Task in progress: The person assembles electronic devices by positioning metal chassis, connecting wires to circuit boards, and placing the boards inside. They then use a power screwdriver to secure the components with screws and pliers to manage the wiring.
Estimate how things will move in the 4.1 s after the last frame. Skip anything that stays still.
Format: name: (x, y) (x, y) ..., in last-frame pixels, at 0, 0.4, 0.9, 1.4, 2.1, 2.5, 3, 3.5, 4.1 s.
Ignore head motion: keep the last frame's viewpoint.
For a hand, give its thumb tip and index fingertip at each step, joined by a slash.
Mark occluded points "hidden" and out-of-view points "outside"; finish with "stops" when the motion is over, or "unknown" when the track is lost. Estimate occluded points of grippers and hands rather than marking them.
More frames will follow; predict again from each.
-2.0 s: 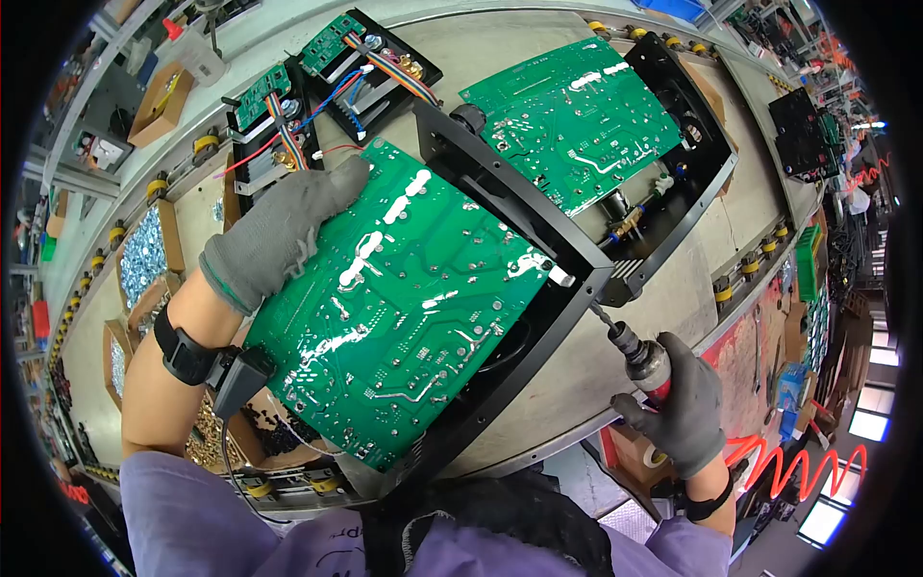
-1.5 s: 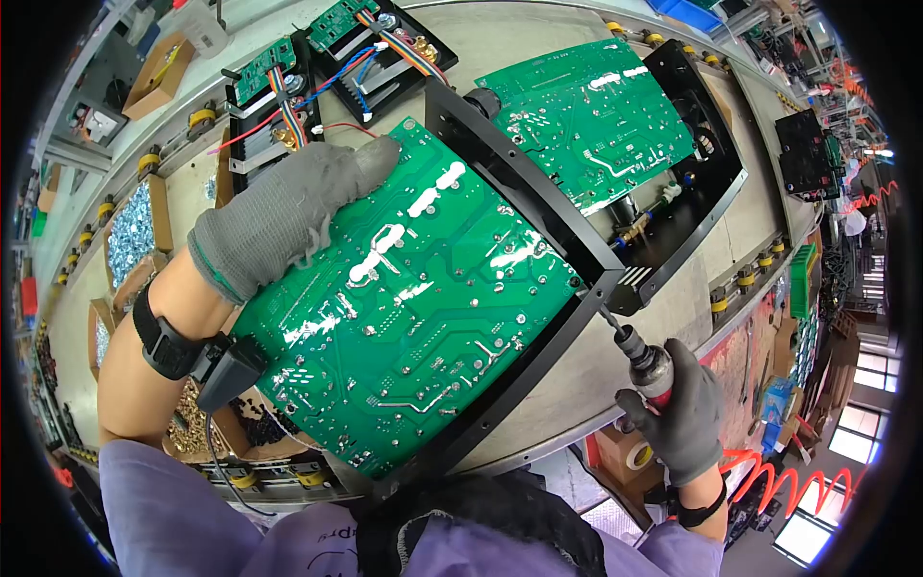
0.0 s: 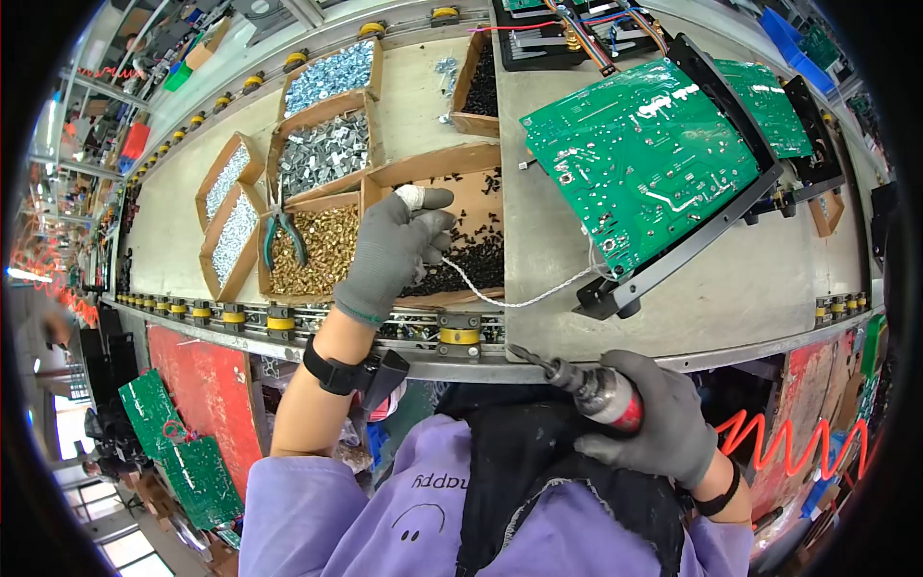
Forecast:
red and silver power screwdriver: (600, 394) (580, 362) (588, 376) (683, 401) (673, 395) (678, 396) (681, 396) (688, 392) (635, 385)
black metal chassis: (704, 235) (704, 235) (704, 235) (684, 225) (681, 229) (690, 228) (695, 230) (702, 232) (710, 237)
left hand: (440, 216)/(446, 201) (481, 245)/(495, 230) (499, 279)/(515, 250) (629, 269)/(616, 286) (614, 271)/(602, 272) (623, 267)/(612, 277) (631, 267)/(618, 280) (640, 264)/(628, 287) (548, 282)/(561, 257)
right hand: (580, 445)/(610, 359) (555, 414)/(590, 333) (563, 432)/(594, 351) (652, 452)/(685, 379) (646, 444)/(675, 376) (650, 445)/(683, 379) (648, 447)/(688, 380) (654, 437)/(699, 371) (607, 450)/(641, 362)

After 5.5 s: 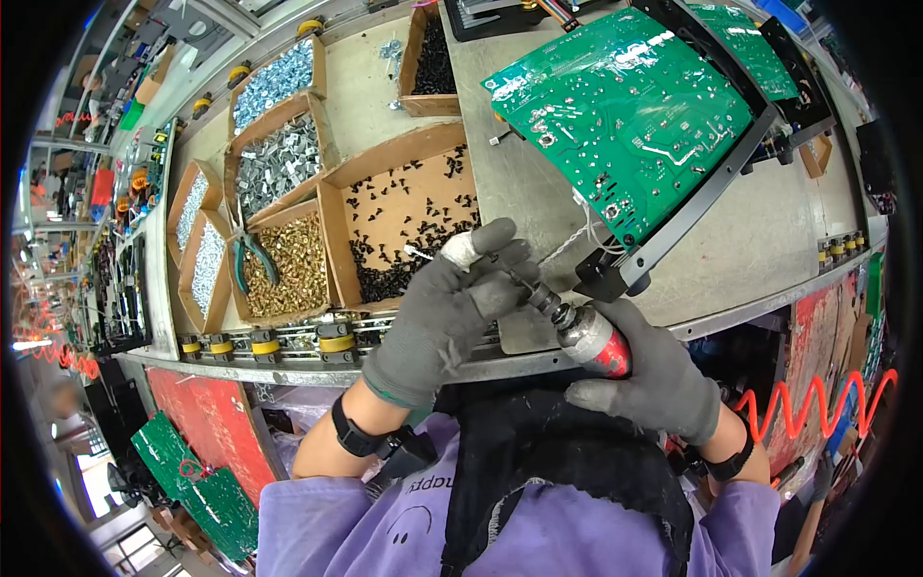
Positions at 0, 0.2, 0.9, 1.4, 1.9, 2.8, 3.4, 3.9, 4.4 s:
red and silver power screwdriver: (588, 338) (603, 345) (662, 330) (583, 349) (723, 346) (745, 192) (750, 177) (749, 181) (752, 185)
large green circuit board: (750, 50) (750, 50) (750, 50) (750, 50) (750, 50) (514, 45) (521, 46) (546, 50) (560, 37)
left hand: (511, 282)/(508, 231) (434, 260)/(429, 222) (407, 224)/(414, 214) (303, 175)/(320, 143) (605, 266)/(624, 245) outside outside outside outside
right hand: (569, 403)/(593, 303) (582, 417)/(602, 312) (673, 371)/(665, 308) (588, 379)/(582, 321) (716, 390)/(716, 330) (746, 202)/(738, 192) (753, 193)/(743, 180) (729, 220)/(749, 162) (733, 215)/(751, 167)

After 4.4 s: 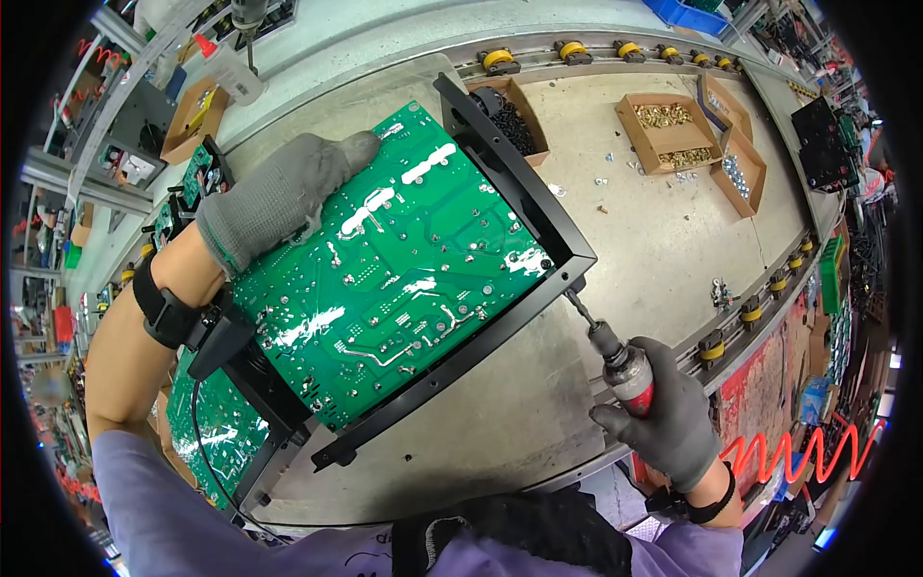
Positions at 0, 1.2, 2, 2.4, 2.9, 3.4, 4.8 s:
red and silver power screwdriver: (627, 374) (505, 482) (553, 484) (542, 494) (524, 498) (526, 504) (462, 509)
large green circuit board: (389, 267) (382, 289) stops
left hand: (381, 144)/(343, 185) (410, 471)/(413, 453) (465, 457)/(460, 443) (445, 469)/(450, 455) (420, 467)/(439, 449) (351, 504)/(357, 472) (333, 440)/(355, 414)
right hand: (595, 416)/(631, 348) (508, 517)/(510, 458) (538, 519)/(560, 461) (529, 528)/(551, 470) (517, 537)/(531, 472) (514, 543)/(526, 475) (439, 546)/(467, 492)

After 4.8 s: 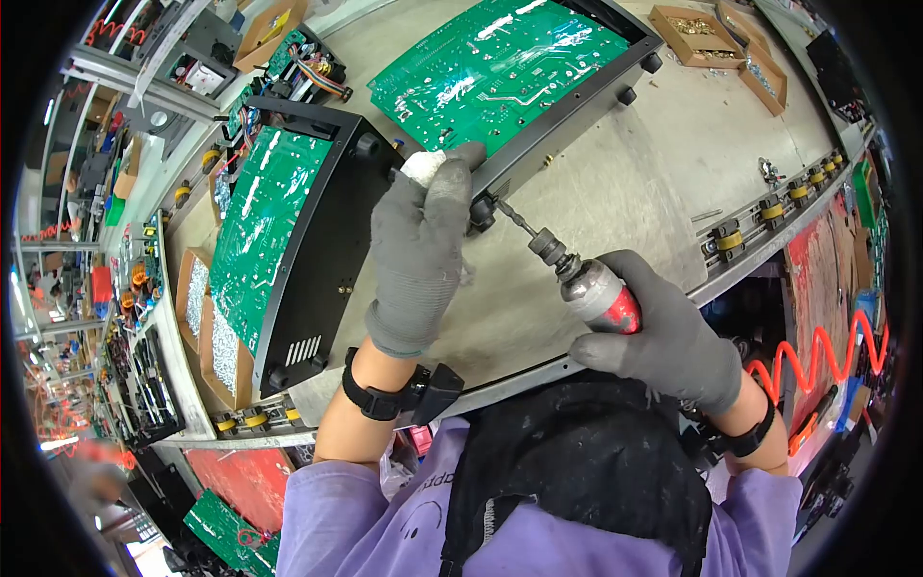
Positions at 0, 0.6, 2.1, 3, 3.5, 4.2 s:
red and silver power screwdriver: (594, 293) (594, 295) (768, 272) (758, 243) (755, 258) (685, 293)
left hand: (455, 164)/(476, 152) (467, 160)/(479, 151) (530, 267)/(493, 222) (459, 273)/(441, 235) (551, 281)/(553, 259) (596, 239)/(596, 222)
right hand: (572, 349)/(591, 284) (566, 352)/(585, 296) (766, 295)/(779, 274) (758, 262)/(767, 245) (755, 282)/(767, 264) (678, 335)/(696, 261)

